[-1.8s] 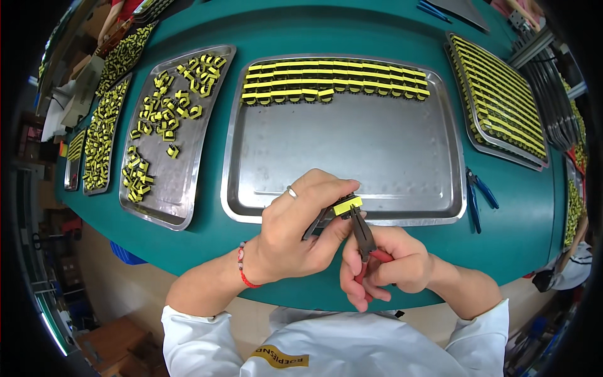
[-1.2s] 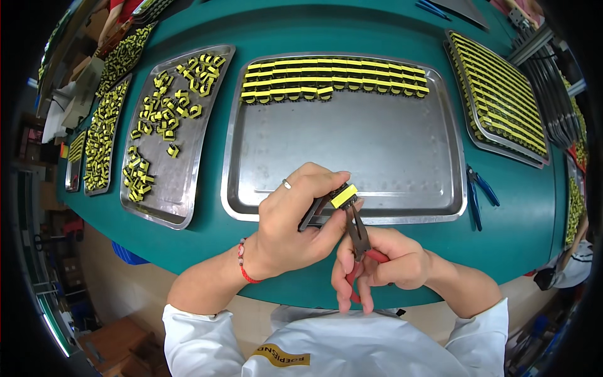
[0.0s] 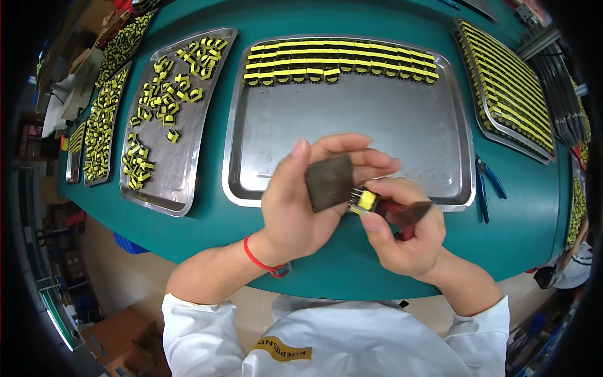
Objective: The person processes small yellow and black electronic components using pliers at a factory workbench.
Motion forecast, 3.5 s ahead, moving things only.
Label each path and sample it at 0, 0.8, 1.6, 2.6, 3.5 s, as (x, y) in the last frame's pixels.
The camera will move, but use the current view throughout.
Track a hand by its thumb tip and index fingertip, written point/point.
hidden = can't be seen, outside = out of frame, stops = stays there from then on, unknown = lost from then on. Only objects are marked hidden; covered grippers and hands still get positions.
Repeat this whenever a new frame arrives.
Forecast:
red-handled needle-nose pliers: (407, 218) (395, 224) (418, 193) (403, 196) (445, 170)
dark square metal block: (330, 183) (348, 189) (333, 187) (362, 208) hidden
yellow and black component: (364, 201) (353, 204) (344, 181) hidden (405, 173)
left hand: (285, 135)/(366, 138) (325, 175)/(391, 168) (340, 145)/(373, 139) (378, 213)/(393, 148) (219, 76)/(216, 73)
right hand: (363, 217)/(377, 184) (356, 219)/(364, 190) (387, 196)/(380, 166) (363, 209)/(366, 183) (412, 173)/(420, 151)

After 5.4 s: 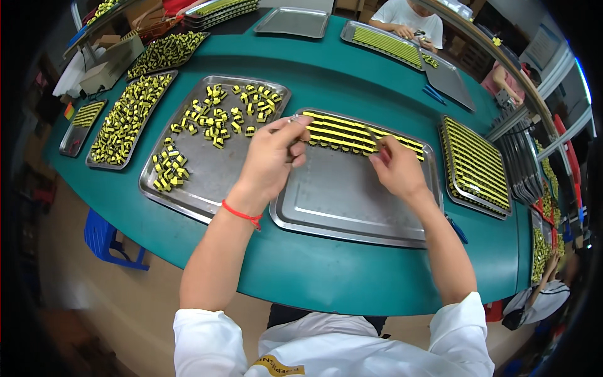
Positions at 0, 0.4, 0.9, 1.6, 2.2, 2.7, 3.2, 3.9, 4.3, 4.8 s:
red-handled needle-nose pliers: (382, 147) (379, 235) (374, 244) (375, 241) (391, 227) (393, 228) (394, 230) (395, 210) stops
dark square metal block: hidden (349, 201) (345, 220) (346, 221) (353, 213) (360, 210) (365, 205) (346, 208) stops
yellow and black component: hidden (369, 193) (364, 209) (366, 210) (366, 210) (357, 226) (360, 224) (351, 208) (347, 208) (345, 201)
left hand: (304, 119)/(311, 123) (372, 202)/(373, 181) (364, 213)/(379, 189) (364, 214)/(379, 191) (376, 207)/(374, 203) (345, 187)/(384, 188) (357, 192)/(385, 191) (364, 184)/(365, 180) (360, 191)/(357, 177) (354, 185)/(356, 171)
right hand: (375, 158)/(381, 152) (385, 271)/(367, 257) (385, 276)/(366, 264) (385, 273)/(372, 261) (369, 223)/(382, 201) (361, 236)/(368, 212) (360, 240)/(368, 215) (373, 214)/(373, 198) (370, 217)/(370, 202) (370, 219)/(369, 205)

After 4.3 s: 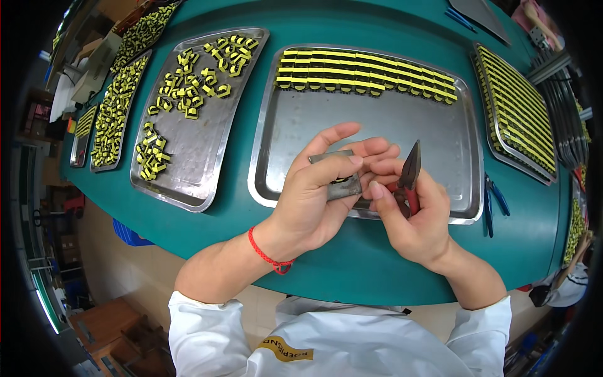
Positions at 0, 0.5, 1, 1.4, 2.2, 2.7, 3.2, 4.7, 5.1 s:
red-handled needle-nose pliers: (407, 181) (408, 181) (406, 183) (400, 181) (405, 190) (446, 153) (409, 108) (389, 210) (375, 219)
dark square metal block: (337, 177) (337, 178) (335, 176) (331, 167) hidden hidden hidden (303, 169) (322, 194)
yellow and black component: (342, 176) (337, 167) (338, 172) (341, 177) (380, 164) (405, 156) (399, 109) (391, 91) (391, 91)
yellow and black component: (223, 90) (223, 90) (223, 90) (223, 90) (223, 90) hidden hidden (339, 143) (349, 165)
left hand: (355, 154)/(356, 128) (345, 146)/(352, 122) (345, 154)/(349, 122) (363, 169)/(356, 124) (387, 201)/(392, 141) (254, 69)/(261, 60) (232, 87)/(229, 78) (324, 149)/(361, 116) (321, 154)/(388, 140)
right hand: (376, 188)/(374, 167) (376, 191)/(374, 171) (374, 192)/(371, 172) (365, 210)/(367, 174) (368, 201)/(370, 179) (400, 167)/(411, 147) (399, 114)/(412, 109) (405, 265)/(367, 248) (399, 278)/(357, 266)

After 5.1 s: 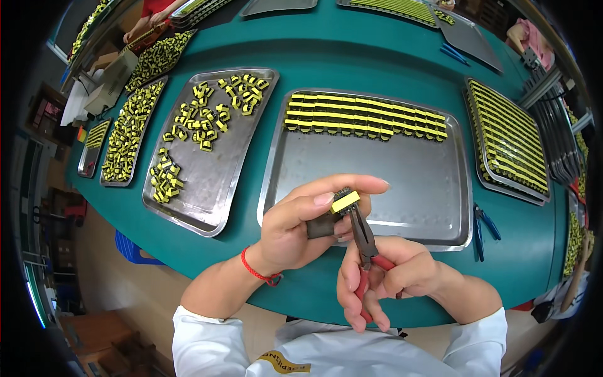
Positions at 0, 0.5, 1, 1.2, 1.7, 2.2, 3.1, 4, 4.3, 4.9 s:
red-handled needle-nose pliers: (367, 247) (370, 234) (371, 234) (371, 236) (364, 238) (390, 229) (389, 228) (401, 198) (399, 198) (391, 212)
dark square metal block: (322, 225) (322, 217) (326, 219) (324, 222) (322, 216) (328, 212) (333, 214) (333, 207) (331, 206) (349, 224)
yellow and black component: (345, 202) (353, 195) (351, 197) (352, 199) (350, 194) (354, 201) (347, 217) (337, 210) (331, 207) (355, 218)
left hand: (322, 193)/(378, 180) (348, 207)/(361, 173) (343, 205)/(359, 179) (345, 205)/(361, 179) (348, 201)/(357, 176) (363, 209)/(360, 190) (307, 183)/(375, 177) (348, 185)/(360, 167) (344, 190)/(351, 163) (364, 224)/(376, 176)
right hand: (388, 297)/(351, 285) (378, 278)/(357, 265) (381, 277)/(363, 269) (383, 278)/(363, 272) (381, 281)/(350, 273) (356, 233)/(375, 213) (351, 229)/(359, 202) (376, 202)/(368, 181) (374, 202)/(370, 183) (352, 233)/(356, 202)

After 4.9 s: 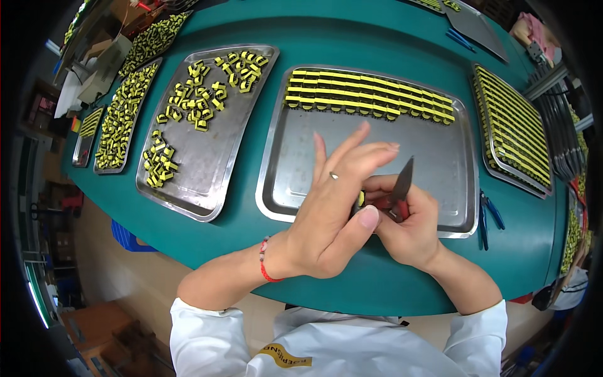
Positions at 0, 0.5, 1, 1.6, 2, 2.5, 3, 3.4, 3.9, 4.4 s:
red-handled needle-nose pliers: (399, 194) (401, 194) (434, 160) (417, 111) (409, 113) (410, 114) (382, 218) (380, 215) (370, 212) (403, 209)
dark square metal block: (355, 205) hidden hidden hidden (244, 105) (307, 146) hidden hidden hidden (329, 192)
yellow and black component: (362, 199) (367, 197) (393, 161) (406, 117) stops
yellow and black component: hidden hidden hidden hidden (259, 91) (332, 131) (348, 158) (358, 174) (350, 165) (367, 183)
left hand: (371, 206)/(385, 154) (376, 208)/(388, 157) (263, 88)/(276, 92) (209, 109)/(197, 113) (271, 89)/(260, 83) (346, 141)/(336, 124) (349, 170)/(347, 137) (346, 182)/(358, 149) (342, 181)/(352, 149) (367, 189)/(365, 171)
right hand: (357, 215)/(361, 183) (366, 207)/(366, 184) (396, 171)/(396, 145) (410, 123)/(421, 120) (406, 123)/(416, 121) (411, 121)/(412, 112) (398, 263)/(360, 244) (389, 256)/(365, 248) (381, 261)/(357, 249) (363, 205)/(383, 174)

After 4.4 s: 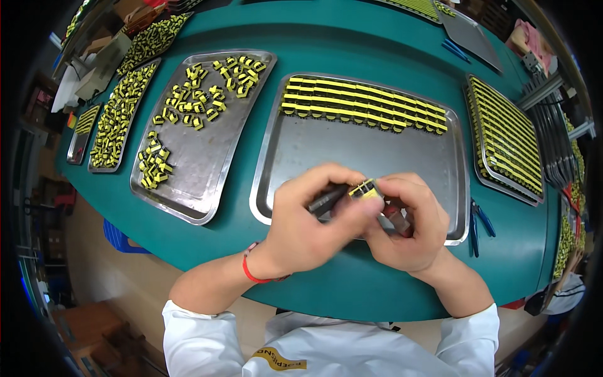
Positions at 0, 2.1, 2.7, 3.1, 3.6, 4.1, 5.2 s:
red-handled needle-nose pliers: (398, 218) (382, 194) (391, 192) (419, 200) (430, 217) (435, 124) (381, 223)
dark square metal block: (326, 200) (347, 203) (335, 194) hidden hidden hidden (310, 179)
yellow and black component: (364, 191) hidden hidden (386, 175) (404, 176) (417, 127) (417, 129)
yellow and black component: hidden hidden hidden hidden hidden (200, 95) (344, 160)
left hand: (363, 198)/(362, 180) (364, 209)/(378, 149) (353, 173)/(371, 162) (203, 101)/(198, 95) (213, 122)/(207, 116) (213, 93)/(205, 95) (347, 177)/(341, 140)
right hand: (358, 213)/(380, 183) (354, 216)/(349, 188) (347, 215)/(356, 185) (371, 191)/(406, 181) (390, 182)/(422, 179) (418, 134)/(426, 129) (392, 271)/(363, 254)

